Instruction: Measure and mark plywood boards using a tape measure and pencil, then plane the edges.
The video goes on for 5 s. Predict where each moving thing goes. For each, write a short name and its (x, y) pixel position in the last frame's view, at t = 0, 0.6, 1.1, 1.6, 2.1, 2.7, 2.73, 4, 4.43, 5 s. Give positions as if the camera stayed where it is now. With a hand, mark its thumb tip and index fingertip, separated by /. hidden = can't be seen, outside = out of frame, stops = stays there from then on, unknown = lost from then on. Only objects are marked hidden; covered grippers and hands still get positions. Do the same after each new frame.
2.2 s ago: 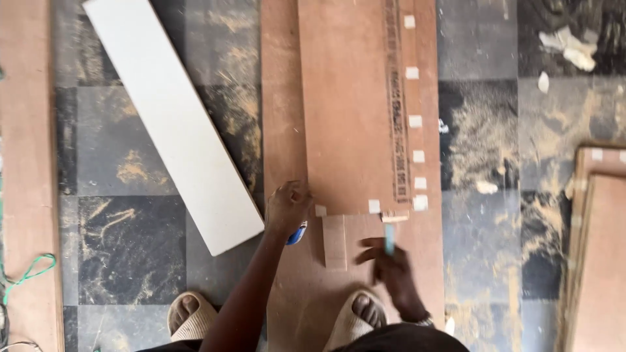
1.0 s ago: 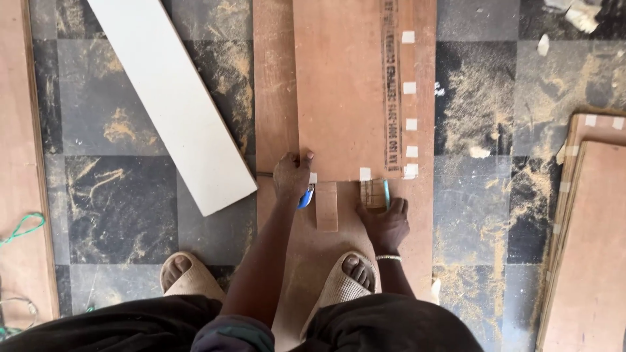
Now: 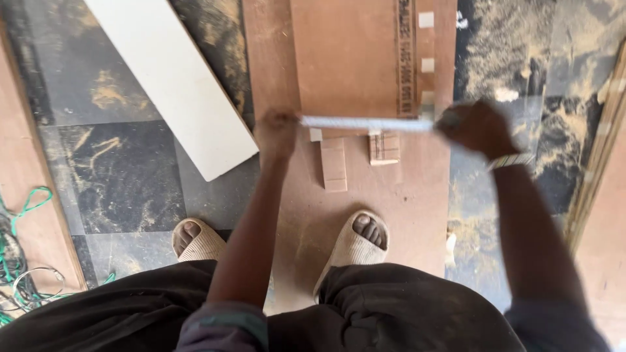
blue and white tape measure: (448, 122) (461, 105) (438, 110) (438, 104) (439, 100) (452, 94) stops
teal pencil: (413, 127) (442, 78) (449, 58) (431, 117) (447, 76) (420, 81) (421, 83) (425, 97) stops
left hand: (298, 120)/(298, 118) (298, 111)/(288, 109) (302, 111)/(294, 116) (303, 110)/(297, 120) (302, 111)/(295, 116) (301, 110)/(294, 116) (301, 110)/(294, 116) (300, 111)/(295, 120) stops
right hand: (431, 131)/(440, 132) (433, 99)/(450, 89) (425, 91)/(451, 71) (432, 117)/(437, 90) (443, 101)/(448, 94) (414, 67)/(399, 83) (407, 74)/(400, 85) (388, 101)/(399, 103) stops

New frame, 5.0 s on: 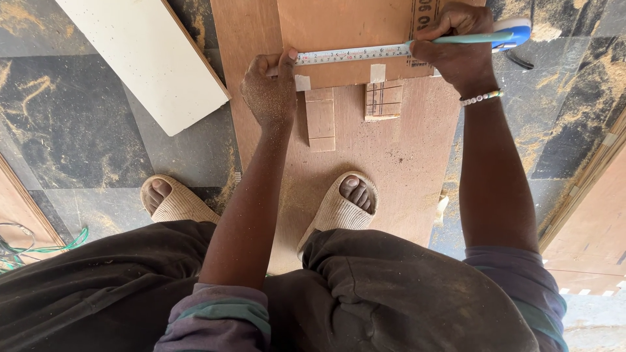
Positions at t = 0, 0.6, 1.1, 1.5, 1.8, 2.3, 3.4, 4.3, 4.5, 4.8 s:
blue and white tape measure: (511, 33) (508, 36) (510, 38) (513, 43) (524, 27) (488, 21) outside outside outside outside
teal pencil: (463, 39) (460, 42) (459, 43) (453, 63) (459, 74) (471, 73) outside outside outside outside
left hand: (294, 51)/(286, 63) (294, 51)/(286, 66) (293, 51)/(286, 64) (294, 49)/(285, 63) (294, 43)/(285, 58) (283, 32)/(276, 49) outside outside outside outside
right hand: (414, 39)/(423, 45) (412, 40)/(425, 48) (413, 39)/(426, 47) (442, 14)/(433, 13) (444, 41)/(442, 38) (483, 57)/(449, 31) outside outside outside outside

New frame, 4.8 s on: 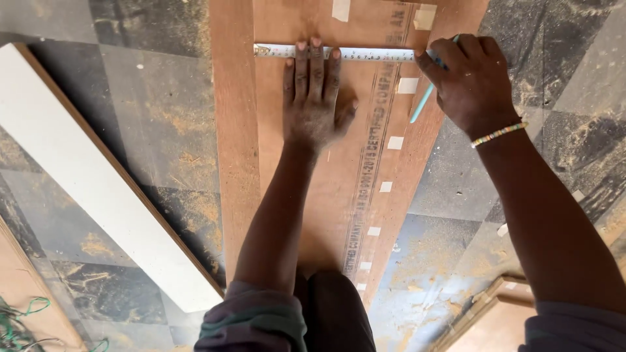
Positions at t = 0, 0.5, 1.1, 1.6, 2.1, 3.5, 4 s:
blue and white tape measure: (440, 57) (480, 26) (480, 26) (480, 26) (480, 26) (480, 26) (446, 113)
teal pencil: (426, 95) (445, 29) (438, 67) (435, 76) (437, 76) (433, 59) (422, 129)
left hand: (356, 95)/(332, 49) (358, 98)/(340, 51) (358, 96)/(342, 50) (357, 99)/(341, 55) (359, 99)/(343, 54) (362, 94)/(343, 52) (359, 108)/(340, 67)
right hand: (439, 65)/(421, 56) (448, 2)/(411, 9) (390, 50)/(406, 54) (388, 56)/(405, 64) (390, 56)/(406, 63) (395, 41)/(405, 43) (417, 113)/(434, 81)

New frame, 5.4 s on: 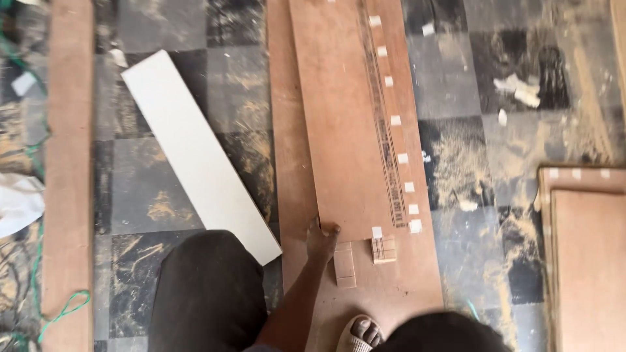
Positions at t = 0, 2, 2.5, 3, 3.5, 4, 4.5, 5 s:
white laminated board: (199, 156) (216, 143) (278, 146) (338, 130) (348, 108) (359, 123) (361, 125) (367, 105)
plywood board with printed text and tape tabs: (352, 112) (371, 133) stops
left hand: (340, 227)/(316, 216) (271, 199)/(218, 197) (318, 220)/(275, 210) (318, 162)/(315, 156) (325, 122)/(324, 113) (354, 202)/(336, 160) (352, 195)/(348, 170) (363, 193)/(349, 165)
right hand: (469, 321)/(472, 315) (593, 344)/(579, 325) (318, 251)/(331, 211) (358, 208)/(375, 183) (369, 155)/(379, 137) (375, 203)/(389, 183) (382, 191)/(388, 183) (384, 200)/(393, 189)

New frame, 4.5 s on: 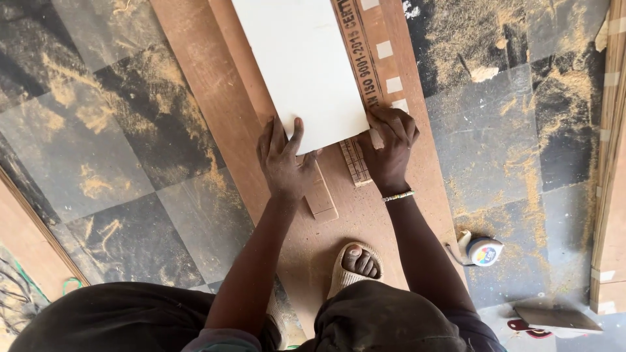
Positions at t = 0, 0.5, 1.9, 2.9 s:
white laminated board: (293, 39) outside outside outside
green power tool with wooden base plate: hidden hidden outside (547, 170)
left hand: (323, 147)/(302, 118) (335, 143)/(301, 109) (390, 153)/(356, 73) (364, 194)/(358, 116)
right hand: (364, 129)/(369, 116) (369, 141)/(379, 123) outside (533, 233)/(561, 217)

